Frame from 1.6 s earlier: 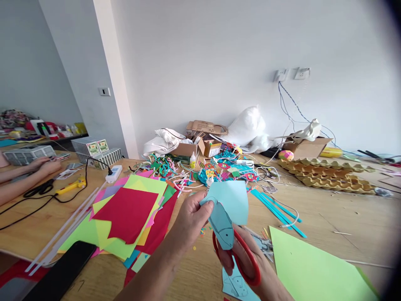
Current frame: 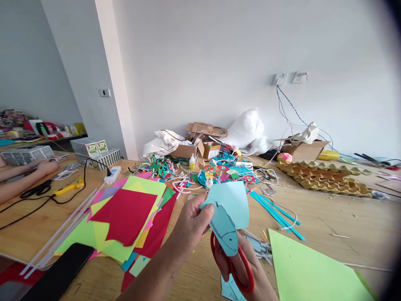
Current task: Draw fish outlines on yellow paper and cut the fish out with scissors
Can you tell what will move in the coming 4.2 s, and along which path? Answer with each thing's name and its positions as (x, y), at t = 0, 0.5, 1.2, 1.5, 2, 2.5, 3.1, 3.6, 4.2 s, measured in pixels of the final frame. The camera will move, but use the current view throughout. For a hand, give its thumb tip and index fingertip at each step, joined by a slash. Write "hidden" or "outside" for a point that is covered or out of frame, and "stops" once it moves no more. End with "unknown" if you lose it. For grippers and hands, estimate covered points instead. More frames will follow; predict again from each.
light blue paper with fish outline: (226, 216) (225, 216) (223, 219) (221, 219) (219, 220) (219, 223) (216, 225) (211, 227) (208, 231)
red-handled scissors: (235, 255) (236, 253) (237, 252) (235, 249) (234, 248) (234, 246) (233, 246) (230, 245) (229, 246)
left hand: (215, 204)/(214, 215) (214, 203)/(210, 217) (217, 206)/(214, 216) (215, 205)/(215, 216) (213, 205)/(213, 217) (215, 209)/(212, 221) (213, 212)/(211, 221) (209, 216)/(203, 224) (208, 221)/(199, 226)

